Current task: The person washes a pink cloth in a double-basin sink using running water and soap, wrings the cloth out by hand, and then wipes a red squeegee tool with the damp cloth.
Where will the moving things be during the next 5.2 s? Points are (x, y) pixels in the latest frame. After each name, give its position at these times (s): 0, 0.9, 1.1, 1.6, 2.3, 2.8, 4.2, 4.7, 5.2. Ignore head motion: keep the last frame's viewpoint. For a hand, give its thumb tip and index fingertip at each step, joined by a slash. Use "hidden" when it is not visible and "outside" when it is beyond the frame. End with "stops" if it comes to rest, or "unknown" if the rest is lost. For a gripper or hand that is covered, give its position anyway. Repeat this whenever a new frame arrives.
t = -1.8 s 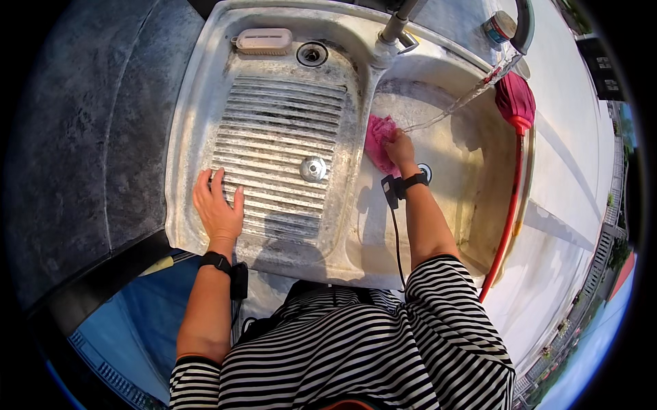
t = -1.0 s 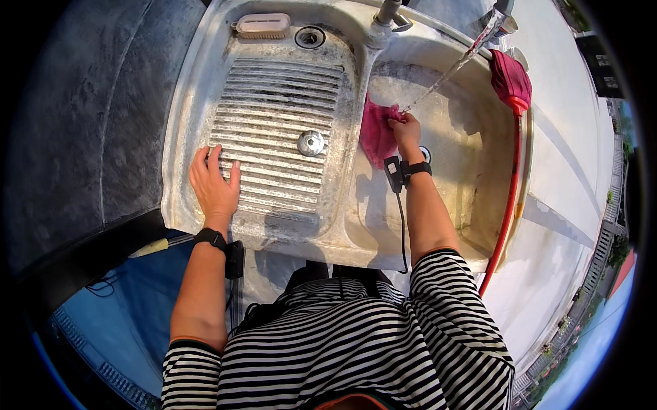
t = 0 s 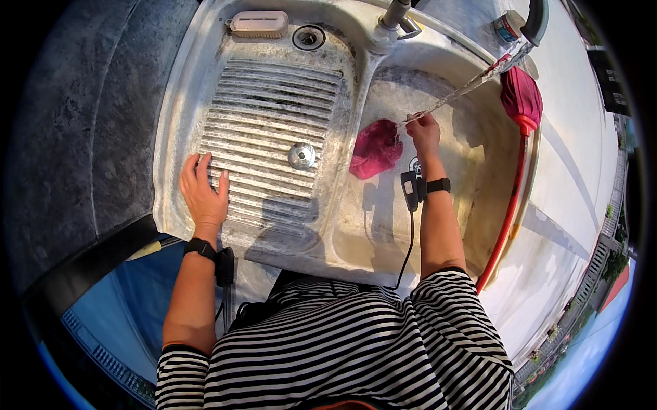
pink cloth: (376, 149) (404, 112) (408, 125) (401, 138) (402, 128) (397, 148) (411, 112) (368, 105) (296, 115)
left hand: (223, 174)/(208, 155) (283, 134)/(274, 114) (381, 109)/(372, 115) (396, 103)/(406, 116) (382, 88)/(381, 93) (393, 113)/(405, 125) (381, 108)/(389, 81) (387, 88)/(369, 82) (294, 125)/(295, 101)
right hand: (407, 118)/(409, 119) (425, 103)/(427, 110) (427, 119)/(427, 124) (419, 104)/(420, 113) (420, 123)/(420, 130) (416, 107)/(419, 119) (447, 108)/(446, 105) (428, 120)/(426, 110) (412, 149)/(410, 140)

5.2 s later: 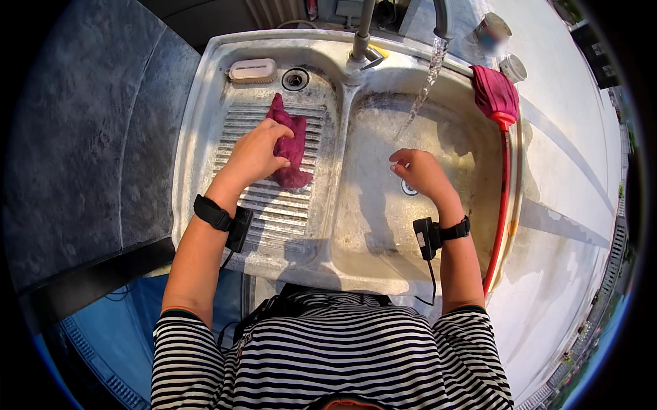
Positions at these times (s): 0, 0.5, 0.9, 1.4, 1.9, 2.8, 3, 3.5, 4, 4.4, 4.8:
pink cloth: (289, 147) (274, 122) (274, 122) (274, 122) (286, 137) (299, 152) (296, 181) (298, 188) (299, 191) (302, 195) (283, 145)
left hand: (288, 154)/(287, 135) (363, 77)/(368, 51) (362, 63)/(379, 58) (351, 85)/(350, 55) (293, 158)/(295, 142) (301, 182)/(303, 179) (302, 216)/(304, 209) (299, 227)/(287, 222) (292, 212)/(282, 209) (292, 172)/(279, 164) (291, 160)/(292, 148)
right hand: (395, 165)/(393, 157) (403, 134)/(398, 133) (417, 141)/(413, 138) (398, 69)/(393, 56) (375, 54)/(370, 49) (347, 136)/(350, 144) (294, 173)/(306, 167) (308, 159)/(324, 158) (309, 152)/(323, 151) (313, 175)/(329, 171) (342, 102)/(359, 116)

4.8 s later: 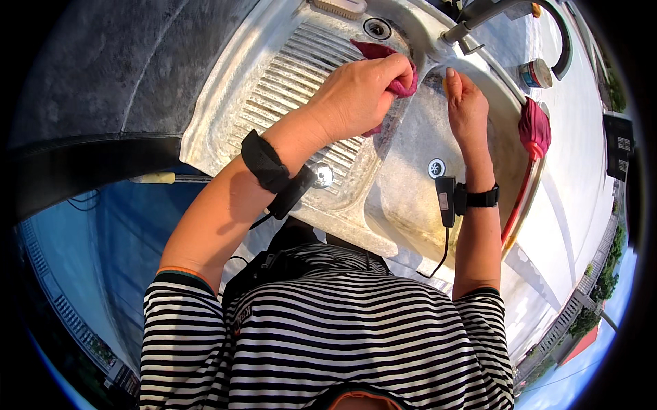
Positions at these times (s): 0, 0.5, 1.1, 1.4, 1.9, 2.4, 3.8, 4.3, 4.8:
pink cloth: (395, 77) (350, 128) (354, 129) (374, 78) (338, 120) (361, 114) (339, 107) (339, 107) (363, 106)
yellow soap bar: hidden hidden (384, 109) (379, 111) (368, 114) (357, 117) hidden (273, 117) hidden
left hand: (386, 95)/(395, 84) (336, 160)/(342, 157) (346, 94)/(343, 96) (366, 47)/(372, 52) (320, 112)/(314, 92) (348, 124)/(355, 107) (297, 106)/(296, 98) (281, 121)/(268, 109) (353, 97)/(343, 88)
right hand: (443, 69)/(444, 88) (347, 123)/(359, 122) (373, 110)/(384, 106) (376, 92)/(372, 92) (341, 126)/(337, 107) (370, 113)/(366, 98) (368, 106)/(374, 91) stops

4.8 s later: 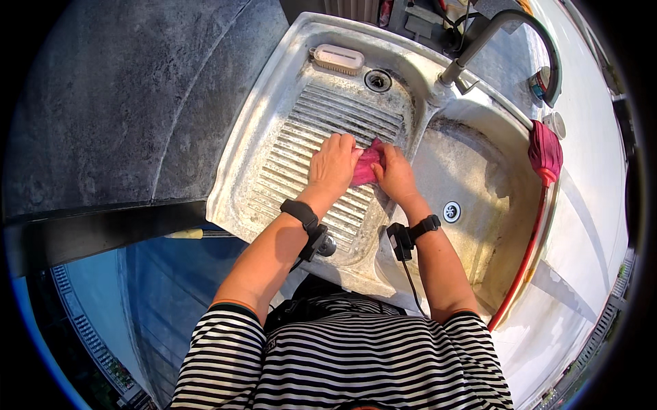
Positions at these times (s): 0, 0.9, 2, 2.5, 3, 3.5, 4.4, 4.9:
pink cloth: (366, 164) (349, 163) (355, 165) (338, 165) (350, 167) (345, 166) (339, 166) (334, 167)
left hand: (358, 155)/(348, 148) (333, 150)/(333, 134) (358, 149)/(355, 145) (316, 158)/(309, 156) (353, 159)/(352, 151) (330, 165)/(323, 153) (370, 169)/(367, 148) (320, 170)/(318, 160)
right hand: (374, 165)/(380, 149) (362, 166)/(370, 154) (361, 163)/(368, 150) (357, 164)/(366, 153) (364, 165)/(371, 154) (369, 164)/(371, 150) (383, 171)/(383, 163) (343, 177)/(345, 166)

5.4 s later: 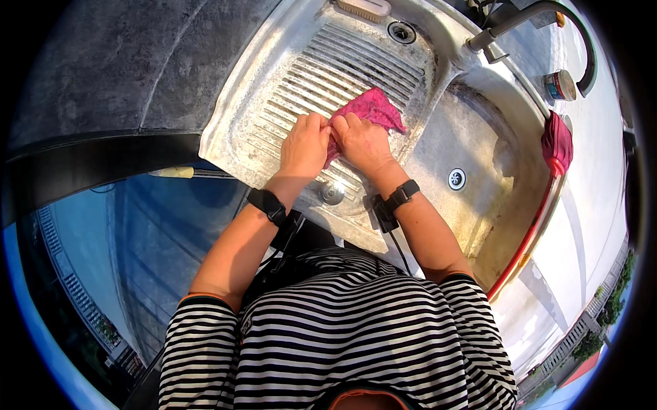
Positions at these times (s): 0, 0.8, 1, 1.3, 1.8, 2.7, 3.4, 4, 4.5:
pink cloth: (361, 118) (350, 119) (345, 124) (349, 117) (339, 121) (349, 113) (346, 119) stops
left hand: (329, 131)/(320, 124) (315, 118)/(310, 120) (313, 119)/(309, 121) (308, 118)/(300, 115) (299, 112)/(296, 111) (318, 147)/(309, 149) (319, 168)/(303, 164) (317, 169)/(303, 165) (319, 139)/(307, 138)
right hand: (340, 124)/(351, 123) (341, 124)/(346, 116) (367, 100)/(377, 102) (327, 135)/(338, 131) (351, 127)/(361, 124) (355, 114)/(370, 112) (356, 89)/(372, 91) (350, 86)/(363, 93) (357, 109)/(366, 114)

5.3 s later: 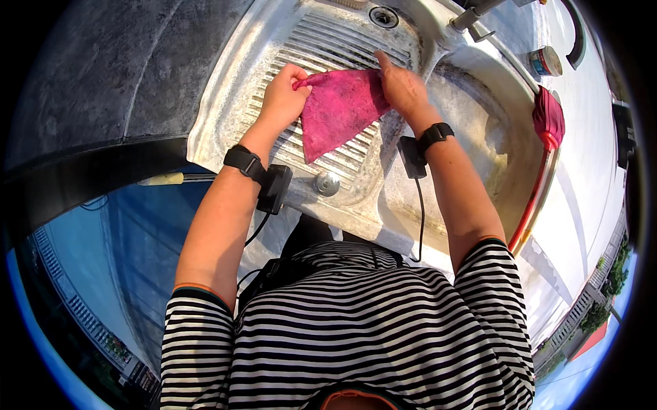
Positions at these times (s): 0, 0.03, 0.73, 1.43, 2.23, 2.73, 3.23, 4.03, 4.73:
pink cloth: (341, 108) (339, 105) (343, 89) (325, 113) (325, 117) (348, 107) (346, 108) (320, 105) (338, 95)
left hand: (309, 88)/(304, 81) (310, 82)/(307, 75) (311, 148)/(322, 147) (304, 167)/(314, 170) (282, 106)/(277, 98) (307, 142)/(306, 128) (304, 149)/(309, 136) (302, 138)/(294, 115) (330, 74)/(327, 68)
right hand: (386, 74)/(385, 69) (385, 74)/(384, 69) (327, 116)/(339, 111) (333, 63)/(343, 63) (316, 81)/(328, 80) (307, 114)/(323, 111) (309, 109)/(320, 107) (345, 88)/(358, 92) (381, 88)/(386, 87)

